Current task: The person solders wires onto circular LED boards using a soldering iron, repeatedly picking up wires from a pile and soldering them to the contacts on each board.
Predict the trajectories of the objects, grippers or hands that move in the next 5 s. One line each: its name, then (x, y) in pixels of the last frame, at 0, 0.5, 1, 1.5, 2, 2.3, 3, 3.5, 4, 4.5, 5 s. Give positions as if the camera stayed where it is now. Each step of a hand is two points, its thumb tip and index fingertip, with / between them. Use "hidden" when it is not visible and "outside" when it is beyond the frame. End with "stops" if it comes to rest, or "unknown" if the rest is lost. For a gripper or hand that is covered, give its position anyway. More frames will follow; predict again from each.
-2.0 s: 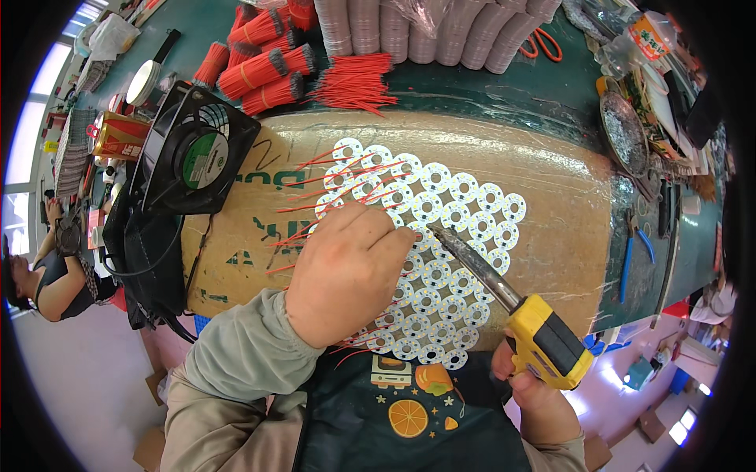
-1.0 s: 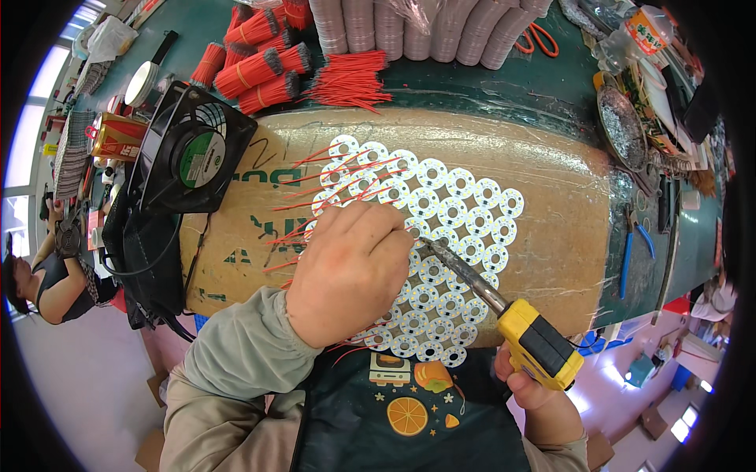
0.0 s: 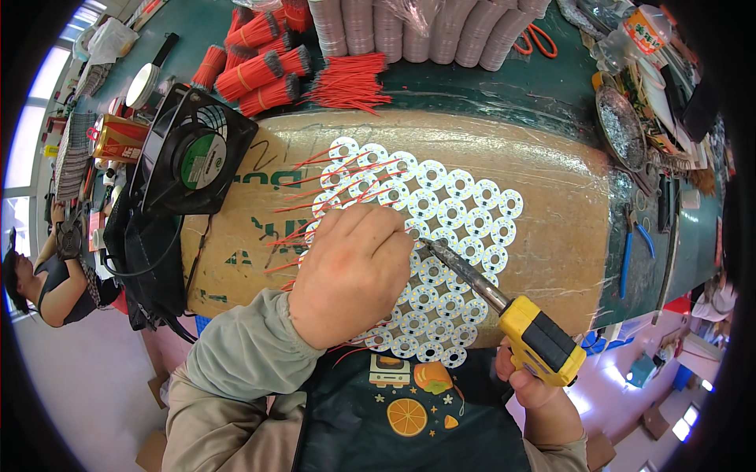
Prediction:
yellow soldering gun: (522, 319) (544, 312) (573, 264) (577, 256) (580, 251) (580, 251) (581, 248) stops
left hand: (396, 253)/(407, 245) (396, 255)/(407, 246) (397, 255)/(406, 246) (355, 143)/(354, 127) (342, 91)/(340, 75) (341, 92)/(351, 75) (337, 76)/(339, 70) (340, 80)/(337, 76) (342, 81)/(342, 75) (339, 73)/(341, 65) (336, 80)/(334, 75)
right hand: (502, 385)/(502, 334) (526, 383)/(514, 316) (558, 345)/(534, 271) (561, 336)/(539, 264) (567, 326)/(544, 261) stops

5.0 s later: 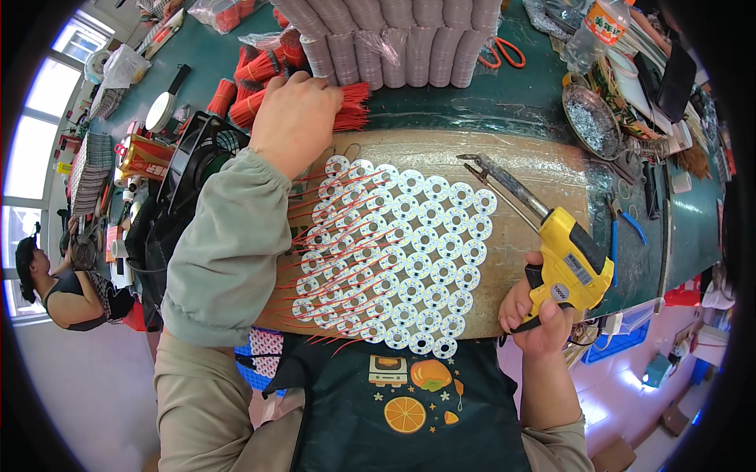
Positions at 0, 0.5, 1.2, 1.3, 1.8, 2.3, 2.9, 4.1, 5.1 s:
yellow soldering gun: (558, 231) (558, 232) (561, 232) (563, 231) (561, 229) (553, 233) (515, 281) (509, 285) (518, 277)
small bunch of red wires: hidden hidden hidden hidden hidden (401, 197) (408, 214) stops
left hand: (331, 107)/(329, 103) (333, 109)/(330, 108) (324, 125)/(324, 118) (317, 125)/(321, 121) (325, 148)/(319, 147) (383, 204)/(390, 190) (380, 230)/(400, 211) stops
right hand: (550, 305)/(525, 250) (550, 305)/(526, 250) (552, 305)/(526, 251) (554, 305)/(528, 250) (557, 304)/(526, 249) (548, 308)/(520, 254) (497, 353)/(490, 317) (484, 351)/(487, 308) (508, 348)/(494, 317)

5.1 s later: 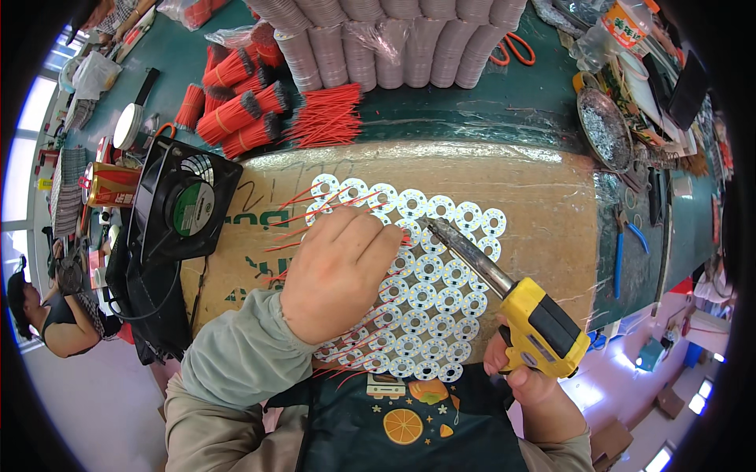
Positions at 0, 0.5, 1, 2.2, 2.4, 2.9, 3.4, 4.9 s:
yellow soldering gun: (524, 302) (515, 321) (515, 316) (530, 306) (531, 283) (510, 270) (504, 270) (529, 284)
small bunch of red wires: (405, 238) (411, 248) hidden (408, 250) (405, 206) (406, 203) (405, 204) (412, 211)
right hand: (513, 379)/(498, 340) (490, 384)/(494, 368) (494, 389)/(491, 333) (518, 383)/(502, 317) (514, 368)/(506, 296) (495, 347)/(492, 292) (489, 346)/(489, 301) (512, 365)/(500, 295)

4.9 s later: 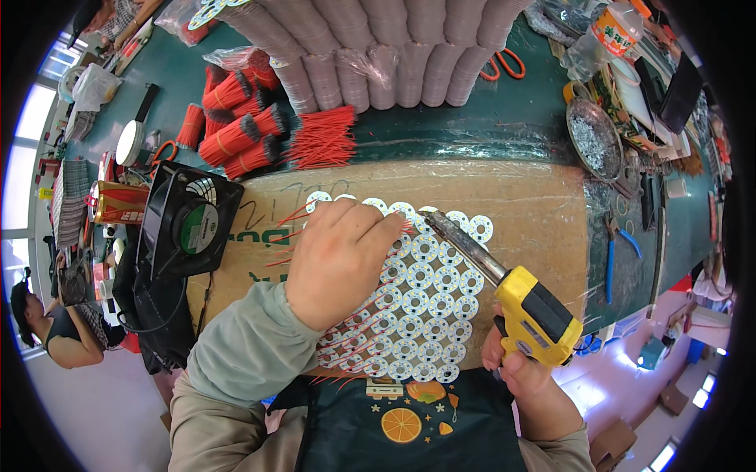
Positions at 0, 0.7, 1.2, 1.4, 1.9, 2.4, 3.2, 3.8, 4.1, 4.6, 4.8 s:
yellow soldering gun: (519, 291) (503, 293) (500, 293) (511, 293) (499, 291) (521, 291) (512, 292) (511, 286) (522, 288) (539, 286) (532, 297)
small bunch of red wires: (406, 227) (405, 236) (406, 234) (406, 234) (407, 234) (407, 234) (423, 223) (424, 223) (427, 224) (431, 227) (428, 234)
left hand: (387, 239)/(396, 223) (383, 244)/(396, 231) (384, 243)/(396, 230) (385, 244)/(395, 230) (389, 240)/(395, 230) (387, 241)/(395, 229) (408, 232)/(415, 220) (400, 237)/(415, 219) unknown
right hand: (503, 368)/(492, 302) (484, 365)/(485, 314) (479, 362)/(483, 318) (491, 365)/(488, 309) (484, 360)/(486, 305) (508, 370)/(493, 304) (497, 371)/(494, 310) (496, 359)/(494, 316) (506, 360)/(498, 305) (527, 361)/(510, 300) (512, 373)/(506, 310)

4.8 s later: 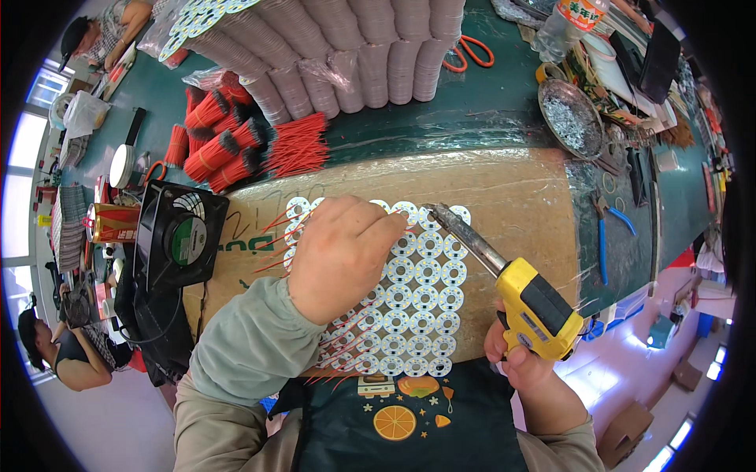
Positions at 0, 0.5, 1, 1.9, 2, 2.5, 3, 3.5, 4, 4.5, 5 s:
yellow soldering gun: (520, 284) (504, 289) (501, 289) (508, 301) (504, 303) (500, 303) (496, 306) (513, 303) (517, 312) (507, 315) (505, 312)
small bunch of red wires: (406, 229) (410, 233) (411, 233) (401, 252) (401, 251) (398, 250) (398, 251) (398, 249) (408, 253) hidden hidden
left hand: (394, 237)/(398, 225) (396, 239)/(400, 227) (396, 239)/(400, 227) (385, 255)/(391, 247) (386, 256)/(391, 248) (381, 259)/(390, 247) (385, 256)/(388, 245) (385, 255)/(388, 247) (389, 264)/(397, 252) (389, 265)/(403, 252) (388, 266)/(404, 253)
right hand: (503, 363)/(495, 299) (495, 361)/(489, 309) (494, 360)/(489, 307) (498, 380)/(489, 314) (492, 379)/(486, 318) (488, 374)/(485, 328) (483, 367)/(485, 338) (504, 368)/(489, 330) (502, 374)/(495, 337) (491, 377)/(490, 336) (496, 382)/(488, 337)

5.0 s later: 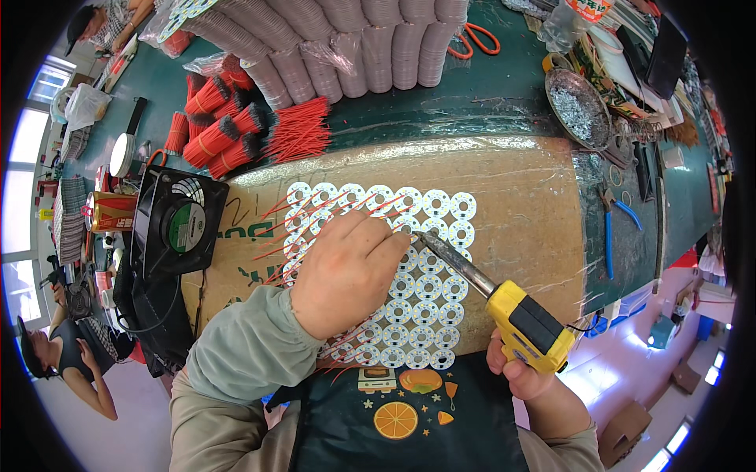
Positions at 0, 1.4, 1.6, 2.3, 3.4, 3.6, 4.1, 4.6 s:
yellow soldering gun: (509, 304) (560, 258) (553, 273) (514, 303) (522, 315) (518, 326) (505, 320) (504, 320)
left hand: (390, 254)/(406, 241) (390, 251)/(404, 240) (391, 251)/(405, 240) (390, 251)/(404, 242) (393, 252)/(401, 241) (386, 267)/(394, 258) stops
right hand: (499, 377)/(491, 330) (582, 301)/(534, 287) (573, 327)/(522, 298) (503, 380)/(494, 317) (513, 388)/(498, 330) (503, 395)/(497, 349) (490, 376)/(492, 367) (489, 375)/(494, 368)

